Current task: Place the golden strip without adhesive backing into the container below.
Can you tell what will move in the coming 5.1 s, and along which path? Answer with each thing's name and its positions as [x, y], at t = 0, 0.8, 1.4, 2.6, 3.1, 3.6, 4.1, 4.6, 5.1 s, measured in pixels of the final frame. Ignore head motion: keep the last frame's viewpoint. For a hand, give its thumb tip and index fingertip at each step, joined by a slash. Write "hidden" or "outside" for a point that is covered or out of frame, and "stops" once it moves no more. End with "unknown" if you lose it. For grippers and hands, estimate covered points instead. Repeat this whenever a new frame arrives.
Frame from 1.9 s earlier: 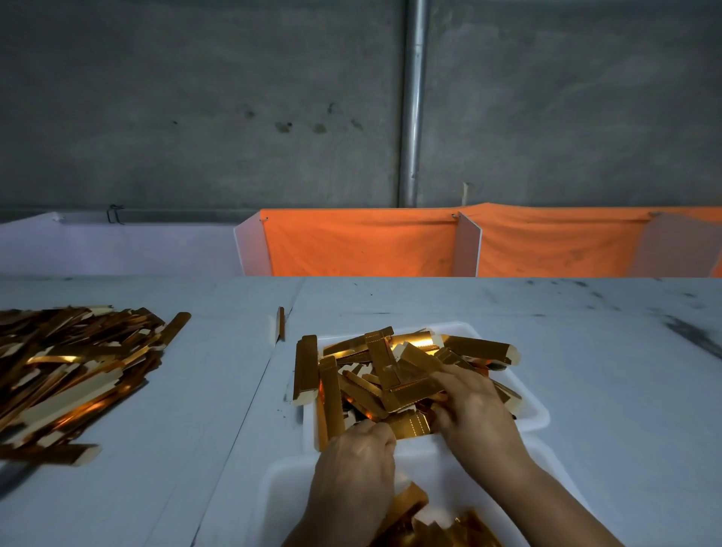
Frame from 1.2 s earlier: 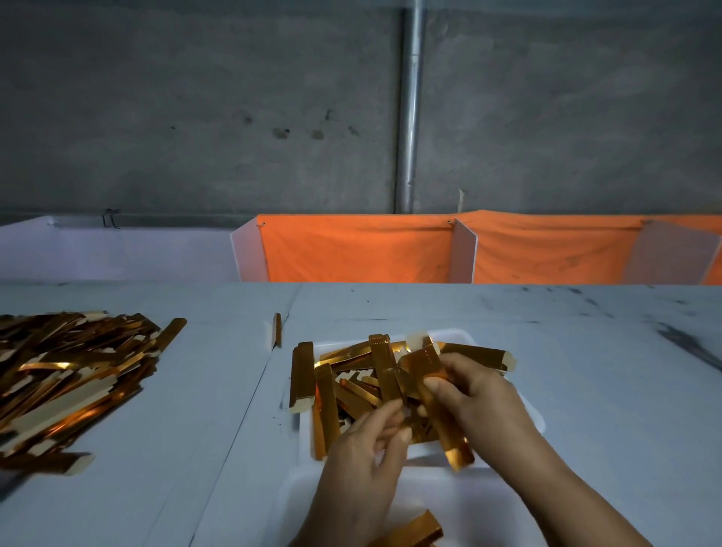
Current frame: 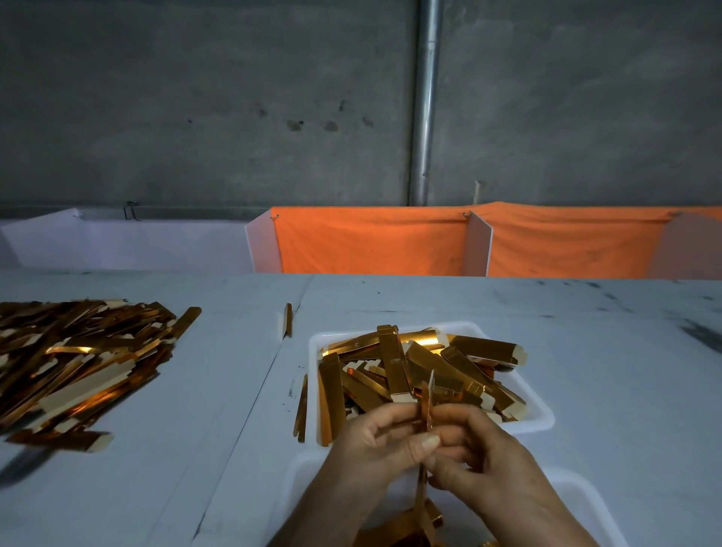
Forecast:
golden strip: [426, 440] [435, 431] [445, 451] [452, 446] [456, 442] [456, 439] [458, 452] [458, 464] [462, 444]
left hand: [439, 445]/[433, 406] [450, 442]/[456, 408] [456, 460]/[476, 441] [458, 454]/[460, 407] [452, 437]/[460, 398] [454, 442]/[461, 399] [451, 442]/[470, 425] [452, 451]/[472, 451] [476, 470]/[473, 418]
right hand: [414, 462]/[424, 415] [469, 433]/[456, 427] [459, 463]/[442, 463] [466, 442]/[448, 451] [471, 433]/[460, 449] [466, 430]/[462, 444] [463, 437]/[464, 454] [466, 437]/[462, 456] [476, 425]/[462, 437]

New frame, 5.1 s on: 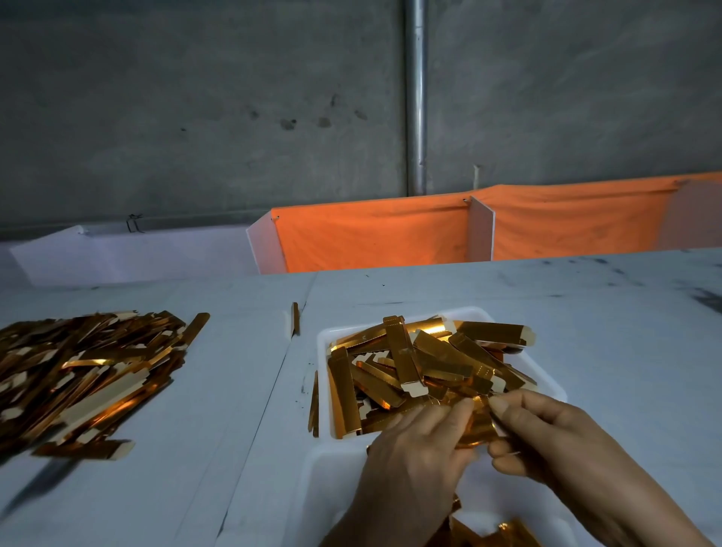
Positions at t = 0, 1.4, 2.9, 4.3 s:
golden strip: [474, 426] [453, 419] [449, 425] [457, 435]
left hand: [489, 451]/[483, 401] [472, 434]/[474, 392] [476, 442]/[473, 400] [475, 449]/[478, 421]
right hand: [486, 407]/[473, 420] [488, 402]/[481, 411] [481, 405]/[479, 404] [482, 421]/[472, 419]

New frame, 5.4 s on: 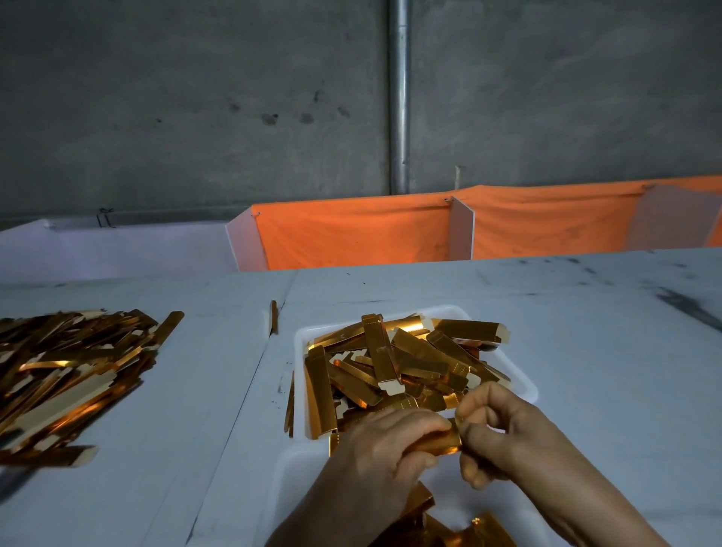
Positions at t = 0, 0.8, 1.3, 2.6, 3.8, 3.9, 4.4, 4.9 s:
golden strip: [438, 442] [432, 428] [422, 394] [429, 440] [438, 448] [440, 440] [437, 439] [426, 428]
left hand: [444, 449]/[465, 413] [443, 442]/[458, 398] [423, 425]/[427, 345] [423, 410]/[436, 369] [434, 419]/[447, 385] [436, 417]/[444, 377] [436, 417]/[451, 388] [455, 438]/[444, 383]
right hand: [455, 428]/[449, 420] [453, 411]/[447, 416] [416, 466]/[440, 443] [430, 426]/[434, 431] [443, 414]/[438, 423] [443, 411]/[438, 424] [441, 419]/[430, 425] [458, 404]/[442, 394]

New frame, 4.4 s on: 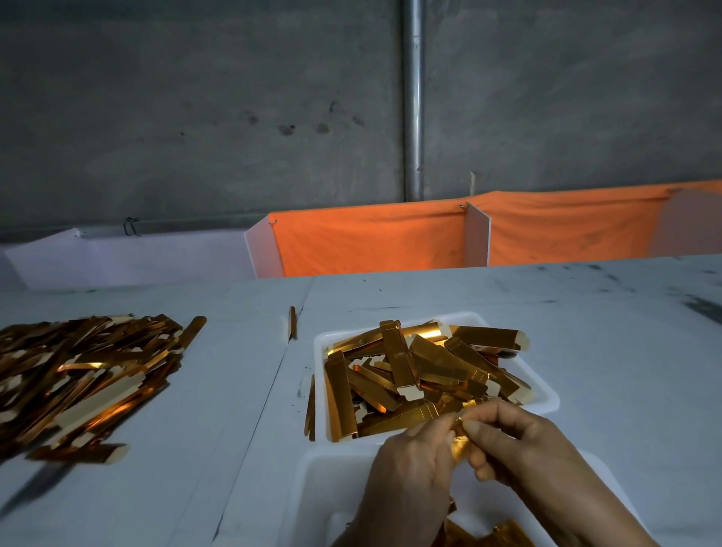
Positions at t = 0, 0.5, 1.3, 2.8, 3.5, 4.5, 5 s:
golden strip: [458, 444] [447, 433] [436, 435] [443, 445] [440, 441] [466, 433] [452, 447]
left hand: [457, 422]/[471, 394] [476, 443]/[464, 389] [467, 451]/[470, 409] [471, 458]/[473, 420] [465, 453]/[472, 429] [463, 445]/[467, 416] [464, 452]/[475, 431]
right hand: [462, 424]/[451, 430] [479, 410]/[462, 399] [467, 419]/[462, 414] [468, 440]/[463, 436] [467, 426]/[458, 424] [482, 423]/[455, 417] [472, 436]/[462, 432]

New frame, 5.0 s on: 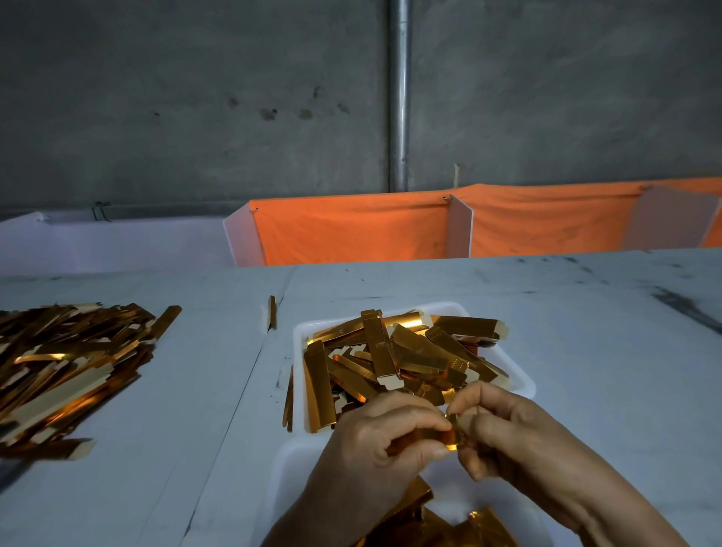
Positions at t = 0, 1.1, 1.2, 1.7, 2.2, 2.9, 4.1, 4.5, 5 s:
golden strip: [431, 435] [446, 429] [447, 432] [449, 514] hidden hidden hidden hidden hidden
golden strip: hidden hidden hidden [385, 405] [385, 405] [444, 315] [437, 389] [425, 395] [428, 403]
left hand: [443, 441]/[454, 419] [442, 438]/[444, 411] [443, 440]/[447, 416] [467, 483]/[461, 488] [421, 417]/[428, 407] [414, 411]/[426, 395] [449, 410]/[419, 343] [439, 403]/[422, 349] [438, 410]/[420, 350]
right hand: [451, 424]/[441, 420] [456, 428]/[435, 418] [455, 433]/[437, 424] [465, 393]/[451, 405] [414, 388]/[412, 369] [483, 345]/[469, 346] [459, 373]/[461, 354] [438, 393]/[438, 385] [434, 407]/[439, 404]

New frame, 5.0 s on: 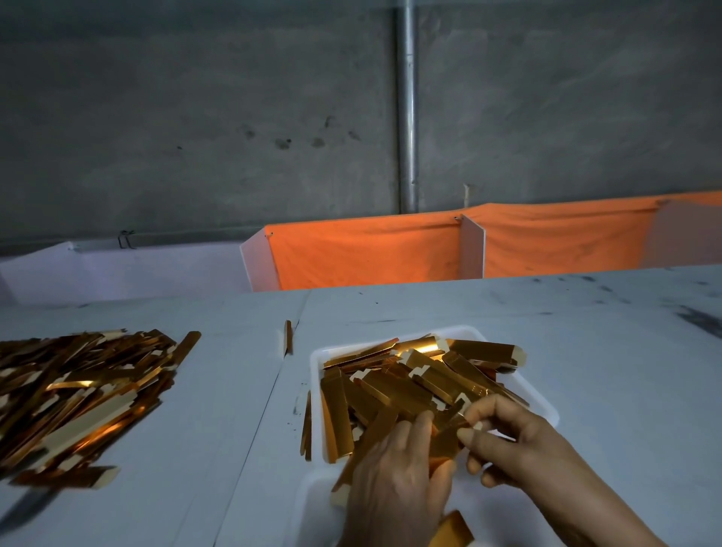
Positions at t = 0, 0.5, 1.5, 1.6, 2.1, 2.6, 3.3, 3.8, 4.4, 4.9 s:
golden strip: [448, 438] [450, 443] [445, 451] [453, 451] [461, 446] [464, 447] [436, 450] [433, 454] [439, 458] [442, 462]
left hand: [458, 441]/[437, 378] [453, 443]/[445, 388] [457, 449]/[454, 378] [456, 468]/[468, 404] [476, 456]/[463, 389] [465, 447]/[453, 380] [455, 462]/[448, 428] [471, 471]/[459, 433] [470, 474]/[461, 440] [473, 483]/[465, 443]
right hand: [454, 438]/[458, 435] [454, 431]/[449, 445] [457, 432]/[450, 445] [456, 433]/[449, 447] [474, 421]/[463, 425] [477, 423]/[466, 425] [467, 441]/[456, 428] [473, 442]/[473, 434] [464, 443]/[454, 437] [464, 461]/[462, 450]

